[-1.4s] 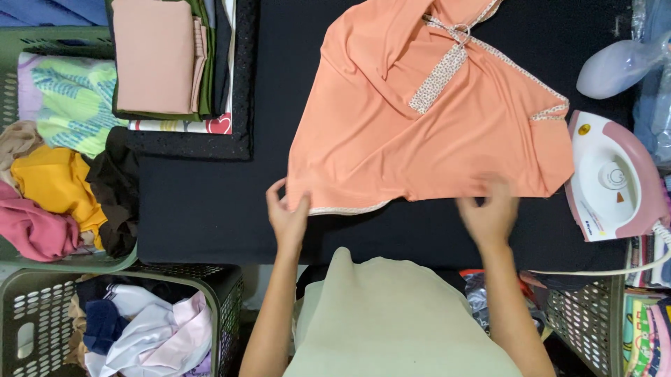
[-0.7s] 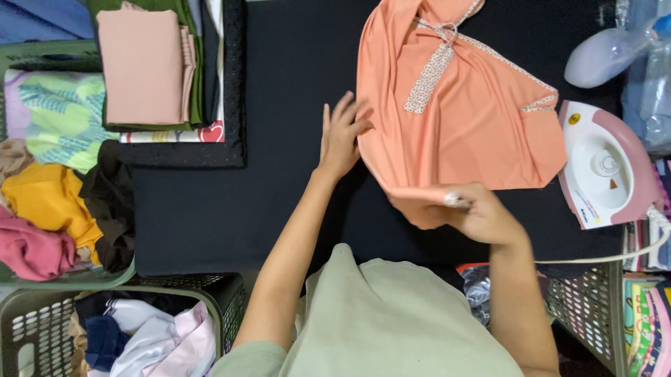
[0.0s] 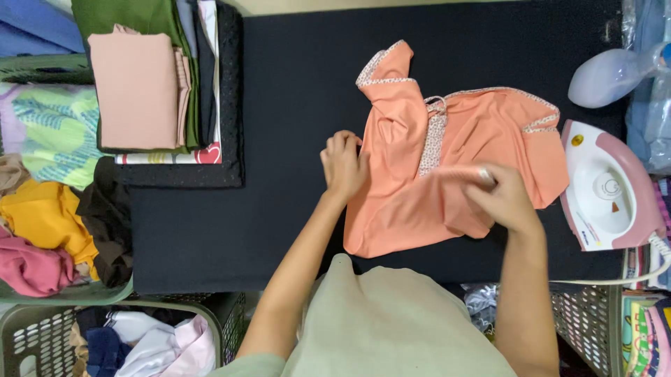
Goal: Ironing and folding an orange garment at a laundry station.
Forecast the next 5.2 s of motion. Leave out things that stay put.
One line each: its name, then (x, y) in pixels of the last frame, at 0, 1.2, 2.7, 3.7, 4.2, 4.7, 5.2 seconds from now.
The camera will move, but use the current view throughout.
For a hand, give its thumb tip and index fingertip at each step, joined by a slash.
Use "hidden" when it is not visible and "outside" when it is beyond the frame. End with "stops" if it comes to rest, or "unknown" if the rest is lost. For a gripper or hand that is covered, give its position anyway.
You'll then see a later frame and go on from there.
orange garment with floral trim: (446, 168) (450, 160) (461, 167) (481, 161) (428, 159) (511, 88) (396, 103)
left hand: (366, 153)/(358, 143) (353, 167)/(338, 158) (393, 177)/(386, 159) (297, 146)/(302, 134) (294, 107)/(302, 94) outside (225, 42)/(234, 25)
right hand: (467, 188)/(465, 175) (447, 206)/(446, 199) (462, 136)/(461, 120) (634, 146)/(664, 135) (552, 141)/(573, 123) (509, 270)/(523, 266) (326, 256)/(320, 249)

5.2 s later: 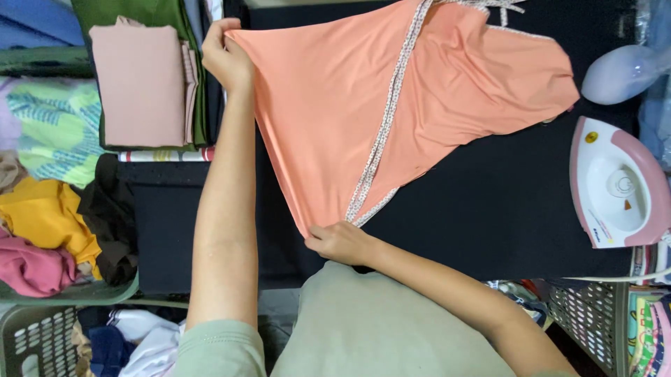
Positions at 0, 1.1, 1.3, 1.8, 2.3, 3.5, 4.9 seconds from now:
orange garment with floral trim: (393, 99) (384, 95) (389, 109) (372, 112) (364, 111) (399, 145) (395, 123)
pink and white iron: (621, 185) (621, 185) (621, 185) (594, 187) (608, 204) stops
left hand: (223, 37)/(233, 21) (277, 195)/(268, 202) (271, 198)/(261, 206) (270, 186)/(244, 187) (264, 186)/(243, 188) (271, 138)/(249, 122) (253, 41)/(251, 39)
right hand: (322, 251)/(317, 245) (557, 77)/(587, 72) (572, 120)/(628, 102) (608, 180)/(632, 168) (623, 188)/(651, 174) (504, 129)/(515, 115) (449, 43)/(457, 49)

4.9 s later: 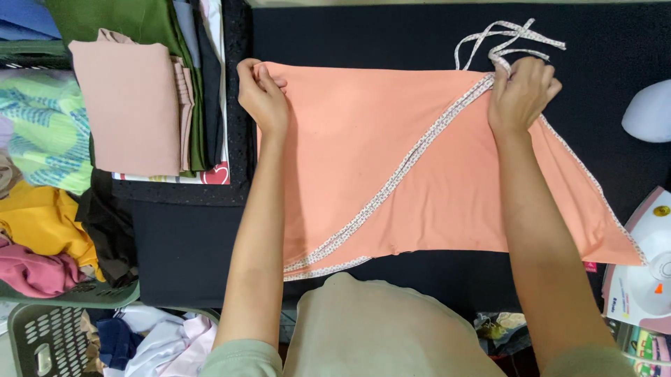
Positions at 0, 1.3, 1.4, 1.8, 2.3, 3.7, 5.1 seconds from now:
orange garment with floral trim: (425, 168) (425, 179) (424, 178) (420, 177) (413, 169) (412, 176) (421, 218)
left hand: (262, 66)/(259, 61) (365, 225)/(322, 182) (345, 180)/(311, 147) (284, 101)/(271, 68) (347, 247)/(337, 205) (300, 129)/(298, 91) (268, 224)/(271, 223)
right hand: (498, 69)/(506, 77) (561, 231)/(600, 225) (505, 189)/(511, 173) (485, 91)/(494, 99) (459, 86)/(471, 90) (461, 87)/(462, 60) (481, 199)/(479, 203)

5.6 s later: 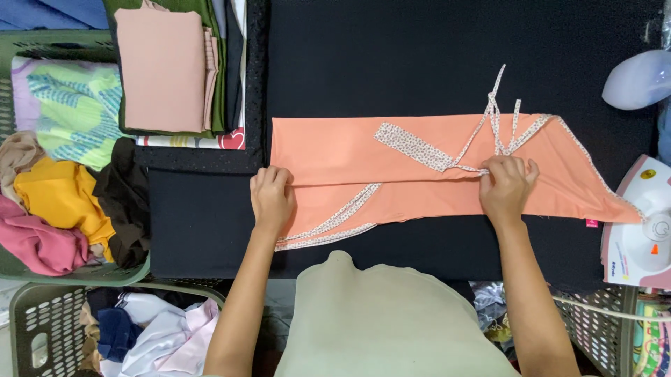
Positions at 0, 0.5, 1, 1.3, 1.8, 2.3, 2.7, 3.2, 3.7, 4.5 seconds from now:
orange garment with floral trim: (435, 173) (435, 171) (432, 173) (435, 170) (434, 155) (439, 175) (439, 193) (440, 195) (440, 149) (449, 155)
left hand: (287, 185)/(290, 181) (293, 134)/(295, 116) (296, 131)/(290, 117) (286, 130)/(289, 122) (294, 109)/(289, 96) (277, 187)/(277, 181) (279, 224)/(283, 219) (299, 189)/(293, 162) (283, 146)/(289, 137) (296, 193)/(301, 190)
right hand: (485, 170)/(482, 169) (524, 124)/(534, 125) (505, 133)/(506, 117) (520, 128)/(523, 116) (515, 120)/(518, 102) (551, 190)/(549, 183) (525, 223)/(518, 213) (511, 197)/(517, 170) (576, 166)/(574, 162) (562, 183)/(555, 178)

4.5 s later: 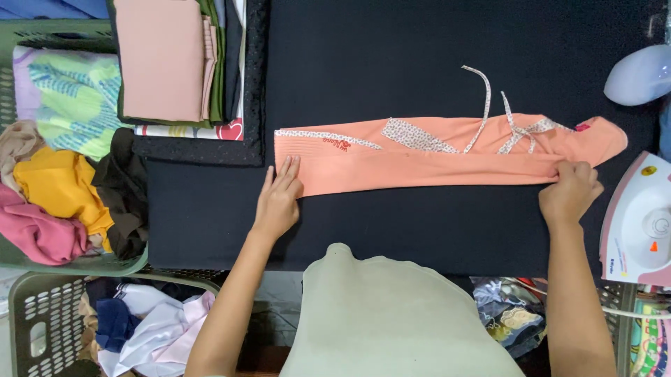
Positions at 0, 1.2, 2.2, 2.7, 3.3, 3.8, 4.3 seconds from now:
orange garment with floral trim: (446, 155) (434, 160) (430, 168) (432, 169) (432, 166) stops
left hand: (291, 195)/(296, 192) (271, 166)/(236, 164) (396, 155)/(390, 127) (421, 173)/(427, 145) (429, 180)/(431, 147) (432, 187)/(435, 156) (441, 180)/(443, 165)
right hand: (560, 183)/(553, 178) (590, 173)/(595, 160) (511, 146)/(519, 146) (535, 125)/(544, 119) (441, 139)/(460, 144) (535, 125)/(542, 124) (493, 145)/(496, 135)

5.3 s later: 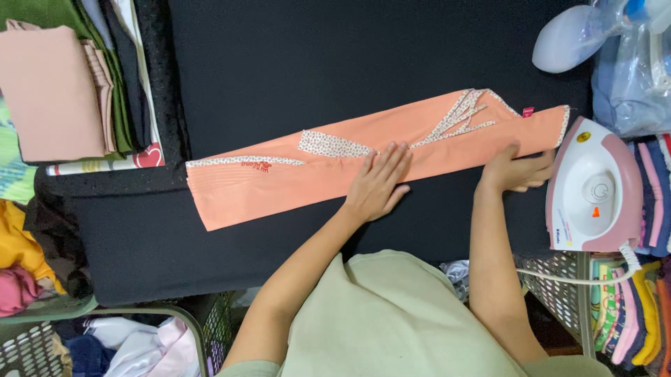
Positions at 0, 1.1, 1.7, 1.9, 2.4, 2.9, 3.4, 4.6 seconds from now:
orange garment with floral trim: (377, 155) (382, 151) (331, 164) (317, 163) (312, 164) (317, 163) (318, 159) (275, 159)
left hand: (408, 188)/(408, 153) (420, 192)/(419, 153) (422, 194)/(418, 162) (416, 196)/(411, 179) (407, 205)/(407, 186) (375, 204)/(361, 166) (351, 183)/(334, 184) (368, 199)/(356, 179)
right hand: (511, 148)/(541, 152) (509, 146)/(545, 145) (409, 173)/(402, 163) (392, 178)/(371, 158) (399, 181)/(378, 168) (388, 156)/(399, 124) (367, 181)/(363, 152) (283, 171)/(291, 163)

